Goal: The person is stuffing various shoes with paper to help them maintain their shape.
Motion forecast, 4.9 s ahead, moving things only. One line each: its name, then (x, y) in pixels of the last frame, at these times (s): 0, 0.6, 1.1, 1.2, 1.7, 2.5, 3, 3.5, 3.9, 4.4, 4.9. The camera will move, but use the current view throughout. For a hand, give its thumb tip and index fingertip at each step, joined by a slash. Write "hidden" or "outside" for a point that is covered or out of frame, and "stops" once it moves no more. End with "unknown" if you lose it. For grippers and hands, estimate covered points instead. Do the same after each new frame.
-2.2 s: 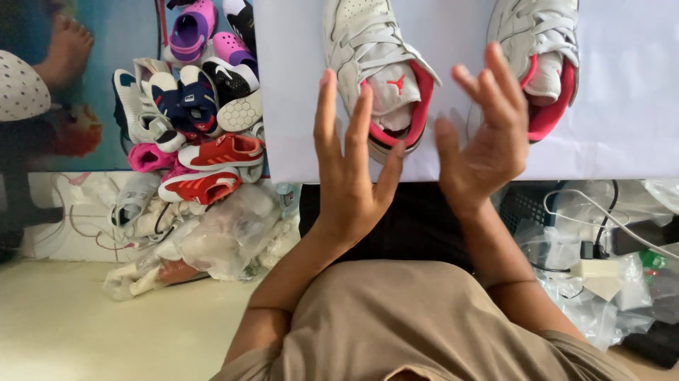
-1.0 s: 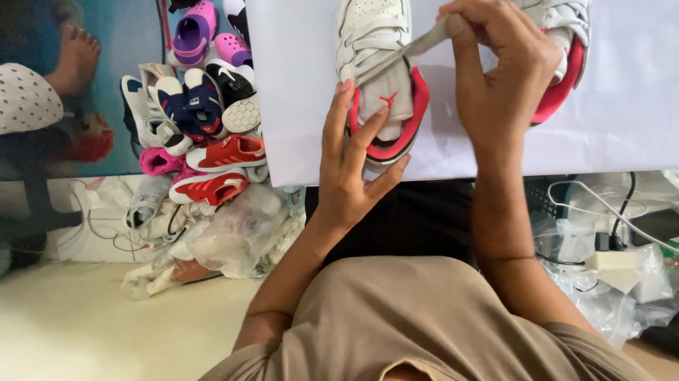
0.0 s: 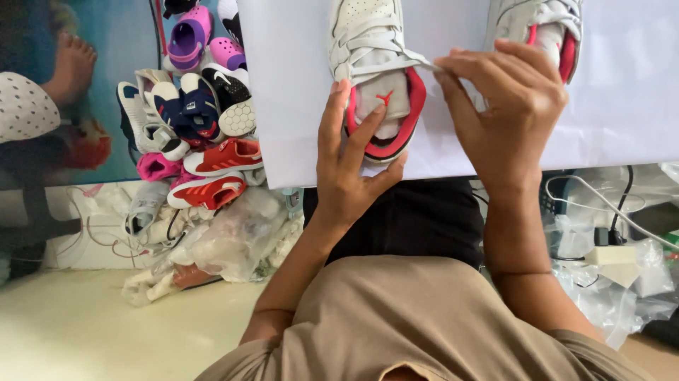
white sneaker with red lining: (373, 64) (376, 64) (375, 60) (377, 55) (377, 42) (391, 49) (388, 50) (387, 49) (378, 46) (373, 44) (373, 41)
left hand: (407, 150)/(383, 108) (408, 147)/(383, 106) (395, 128)/(367, 77) (391, 113)/(373, 71) (381, 81)/(385, 57) (362, 95)/(377, 15) (381, 108)/(381, 25) (387, 83)/(383, 16) (382, 94)/(368, 12) (378, 88)/(362, 7) (367, 89)/(352, 23)
right hand: (442, 64)/(442, 59) (428, 115)/(427, 90) (420, 102)/(426, 66) (425, 83)/(427, 56) (425, 70)/(437, 21) (407, 108)/(412, 8) (414, 96)/(405, 8) (405, 97)/outside (401, 97)/(405, 1) (402, 101)/(407, 12) (400, 101)/(406, 15)

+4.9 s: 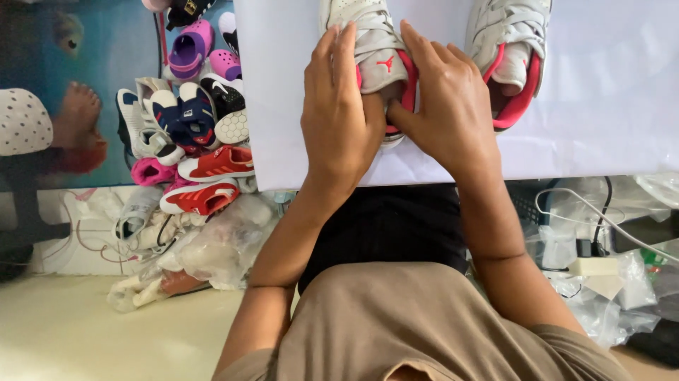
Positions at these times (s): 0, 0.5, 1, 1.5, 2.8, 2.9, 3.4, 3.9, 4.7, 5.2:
white sneaker with red lining: (373, 48) (375, 52) (375, 49) (381, 48) (388, 63) (389, 62) (390, 65) (393, 67) (393, 56) (392, 52)
left hand: (366, 93)/(354, 29) (364, 98)/(371, 20) (373, 92)/(353, 31) (365, 93)/(365, 24) (368, 108)/(360, 42) (369, 105)/(360, 41) (369, 102)/(362, 41) (383, 127)/(366, 38) (376, 108)/(364, 25) (374, 102)/(365, 22)
right hand: (398, 106)/(406, 24) (400, 109)/(406, 29) (403, 107)/(407, 30) (410, 112)/(408, 35) (399, 118)/(428, 37) (400, 119)/(427, 37) (404, 122)/(424, 40) (396, 129)/(419, 37) (397, 117)/(422, 34) (399, 113)/(419, 31)

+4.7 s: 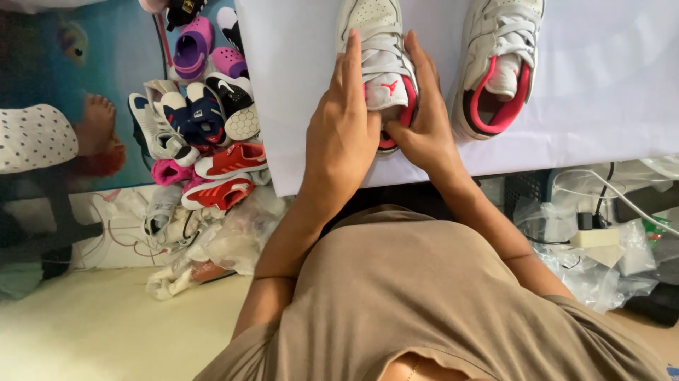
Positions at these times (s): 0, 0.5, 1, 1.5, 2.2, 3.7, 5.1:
white sneaker with red lining: (380, 64) (379, 58) (383, 60) (381, 58) (386, 51) (368, 56) (362, 54)
left hand: (368, 113)/(349, 38) (366, 106)/(350, 31) (370, 103)/(359, 35) (366, 105)/(355, 35) (386, 115)/(379, 50) (391, 95)/(376, 45) (392, 94)/(315, 16)
right hand: (389, 121)/(406, 40) (391, 117)/(403, 37) (399, 115)/(408, 34) (397, 107)/(405, 34) (402, 98)/(401, 10) (392, 108)/(410, 71) (412, 109)/(413, 63)

